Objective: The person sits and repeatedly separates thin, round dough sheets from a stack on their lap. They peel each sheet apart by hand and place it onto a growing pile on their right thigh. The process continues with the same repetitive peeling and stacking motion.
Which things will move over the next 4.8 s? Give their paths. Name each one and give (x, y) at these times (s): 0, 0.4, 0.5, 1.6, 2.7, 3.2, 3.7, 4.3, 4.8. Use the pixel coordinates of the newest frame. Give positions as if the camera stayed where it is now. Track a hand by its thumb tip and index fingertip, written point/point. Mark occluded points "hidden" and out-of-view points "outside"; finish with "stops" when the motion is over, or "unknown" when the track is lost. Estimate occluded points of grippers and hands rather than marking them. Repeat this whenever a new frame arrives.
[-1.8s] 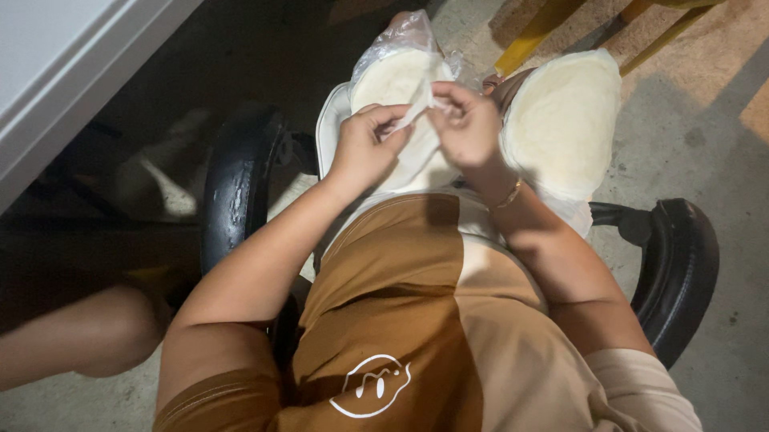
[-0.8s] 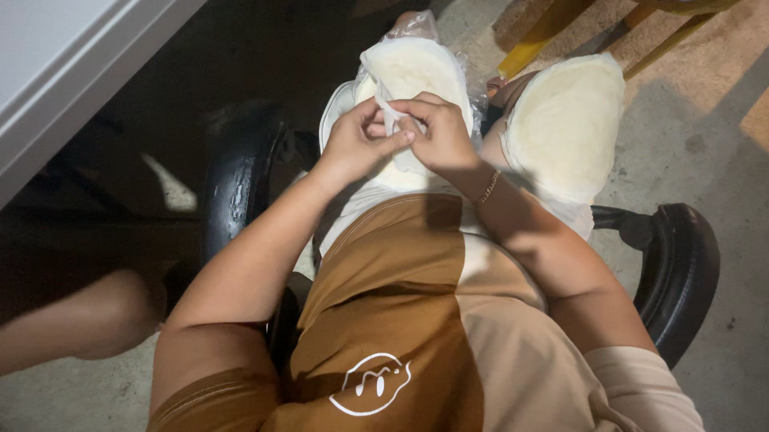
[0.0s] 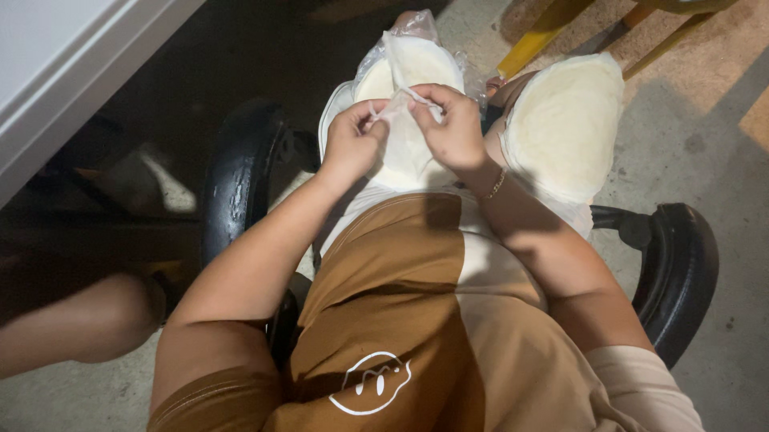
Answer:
thin round dough sheet: (405, 122) (401, 118) (401, 118) (416, 125) (442, 94) (433, 161) (427, 108) (416, 118) (411, 133)
left hand: (388, 124)/(393, 107) (381, 110)/(379, 94) (378, 109)/(376, 92) (406, 97)/(408, 74) (371, 61)/(371, 68) (464, 123)/(464, 107) (390, 114)/(372, 92) (374, 90)/(357, 74) (412, 133)/(401, 127)
right hand: (409, 106)/(407, 94) (418, 107)/(410, 92) (424, 102)/(416, 86) (425, 84)/(427, 77) (522, 43)/(514, 53) (438, 131)/(449, 75) (433, 96)/(435, 81) (461, 105)/(444, 77) (409, 159)/(412, 99)

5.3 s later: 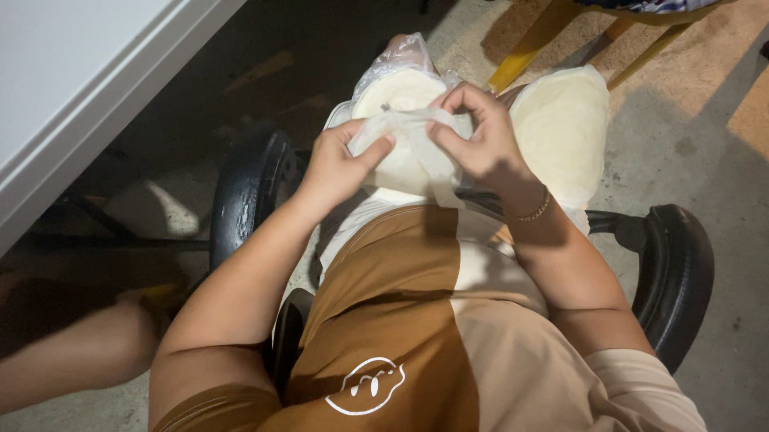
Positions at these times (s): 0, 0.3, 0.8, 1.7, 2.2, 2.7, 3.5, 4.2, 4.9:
left hand: (391, 139)/(390, 131) (393, 141)/(397, 132) (392, 135)/(387, 131) (393, 141)/(387, 130) (397, 152)/(397, 132) (398, 145)/(396, 128) (389, 150)/(395, 138) (383, 147)/(393, 139) (405, 158)/(409, 140)
right hand: (430, 127)/(443, 119) (412, 140)/(419, 124) (429, 128)/(423, 121) (425, 127)/(433, 120) (395, 153)/(404, 124) (414, 125)/(417, 114) (403, 147)/(409, 133) (409, 140)/(413, 133) (409, 146)/(412, 126)

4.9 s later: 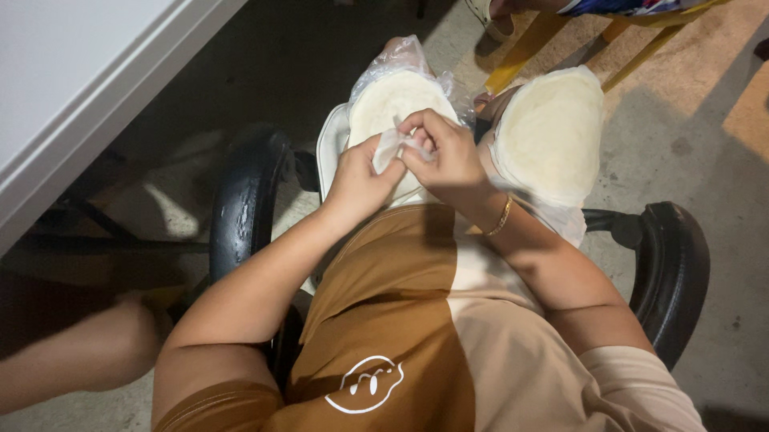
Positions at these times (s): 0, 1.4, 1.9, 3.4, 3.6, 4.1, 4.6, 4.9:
thin round dough sheet: (398, 149) (405, 157) (518, 128) (543, 130) stops
thin round dough sheet: hidden hidden (338, 125) (395, 114) (394, 133) (397, 130) (386, 128) (399, 118)
left hand: (401, 160)/(405, 143) (382, 136)/(385, 118) (305, 93)/(325, 82) (338, 111)/(363, 107) (362, 140)/(365, 136) (362, 156)/(355, 128) (369, 157)/(367, 123) (365, 144)/(367, 130)
right hand: (405, 148)/(407, 129) (400, 136)/(409, 137) (540, 73)/(540, 86) (585, 107)/(591, 110) (591, 100)/(596, 107) (597, 101)/(614, 100) (405, 166)/(401, 127) (386, 178)/(370, 143)

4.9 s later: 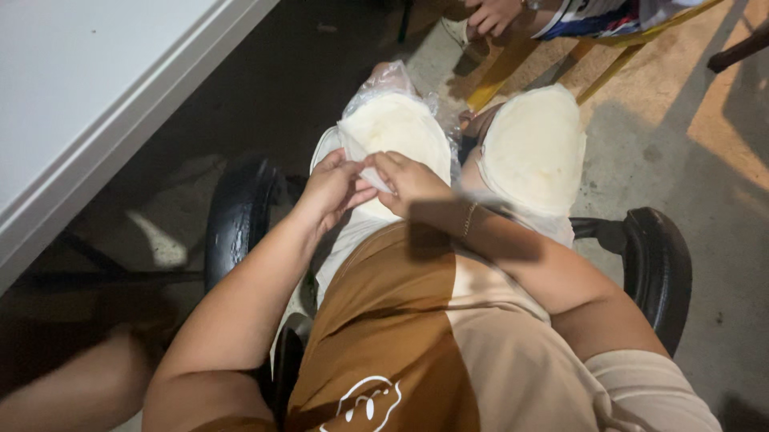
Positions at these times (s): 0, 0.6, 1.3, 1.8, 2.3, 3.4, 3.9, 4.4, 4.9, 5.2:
left hand: (359, 167)/(360, 153) (357, 154)/(360, 149) (374, 163)/(378, 151) (377, 165)/(380, 153) (377, 166)/(380, 153) (367, 166)/(377, 154) (372, 169)/(381, 154) (375, 169)/(380, 151) stops
right hand: (381, 199)/(366, 166) (380, 192)/(379, 168) (391, 161)/(387, 156) (391, 164)/(387, 160) (394, 160)/(390, 159) (392, 162)/(389, 151) (387, 160)/(386, 145) (386, 161)/(383, 146) (386, 159)/(384, 144) (386, 155)/(387, 144)

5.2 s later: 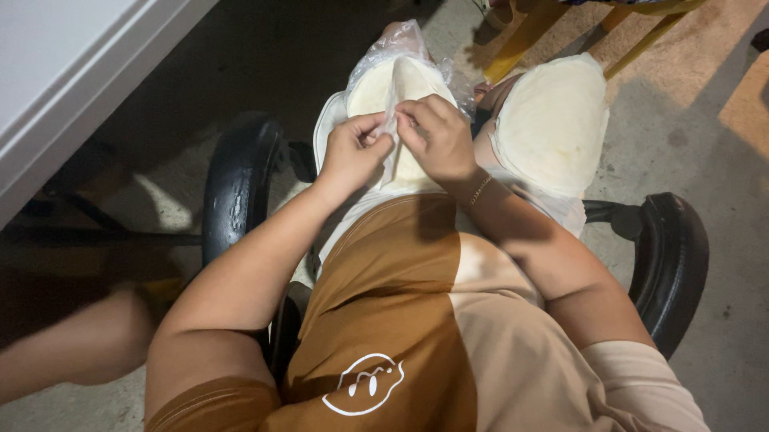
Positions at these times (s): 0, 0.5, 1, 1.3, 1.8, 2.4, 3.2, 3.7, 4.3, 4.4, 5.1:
thin round dough sheet: (395, 113) (397, 114) (394, 134) (388, 136) (391, 96) (497, 81) (546, 129) stops
thin round dough sheet: hidden hidden hidden hidden (404, 172) (404, 172) (392, 105) (398, 110) stops
left hand: (390, 136)/(391, 118) (385, 124)/(388, 111) (368, 135)/(394, 120) (356, 128)/(388, 117) (315, 73)/(338, 41) (385, 114)/(375, 72) (369, 118)/(372, 111) (386, 130)/(378, 116) (383, 126)/(382, 113) stops
right hand: (398, 121)/(400, 108) (400, 117)/(400, 107) (428, 129)/(397, 71) (426, 144)/(389, 94) (471, 87)/(467, 81) (539, 45)/(534, 16) (388, 136)/(381, 114) (393, 128)/(396, 100) (399, 125)/(407, 96) (401, 124)/(409, 95) (397, 122)/(392, 104)

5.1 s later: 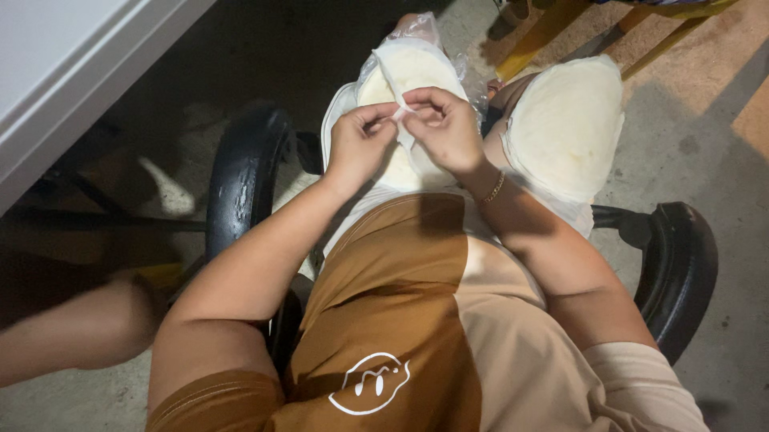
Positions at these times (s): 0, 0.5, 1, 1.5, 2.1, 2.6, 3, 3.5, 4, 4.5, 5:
thin round dough sheet: (412, 106) (411, 102) (415, 112) (417, 126) (409, 135) (418, 115) (408, 126) (409, 143) (407, 141) (409, 131) (414, 119)
left hand: (394, 123)/(397, 107) (409, 124)/(398, 100) (396, 120)/(398, 98) (406, 116)/(400, 98) (394, 119)/(399, 110) (398, 113)/(396, 104) (379, 98)/(380, 97) (392, 109)/(391, 104) (380, 100)/(382, 102) (363, 89)/(366, 91) (421, 157)/(414, 150)
right hand: (410, 117)/(406, 99) (406, 118)/(401, 107) (420, 108)/(419, 92) (411, 107)/(406, 102) (415, 107)/(416, 94) (407, 108)/(401, 103) (433, 90)/(428, 89) (419, 101)/(415, 96) (424, 91)/(423, 94) (446, 77)/(446, 83) (399, 167)/(387, 129)

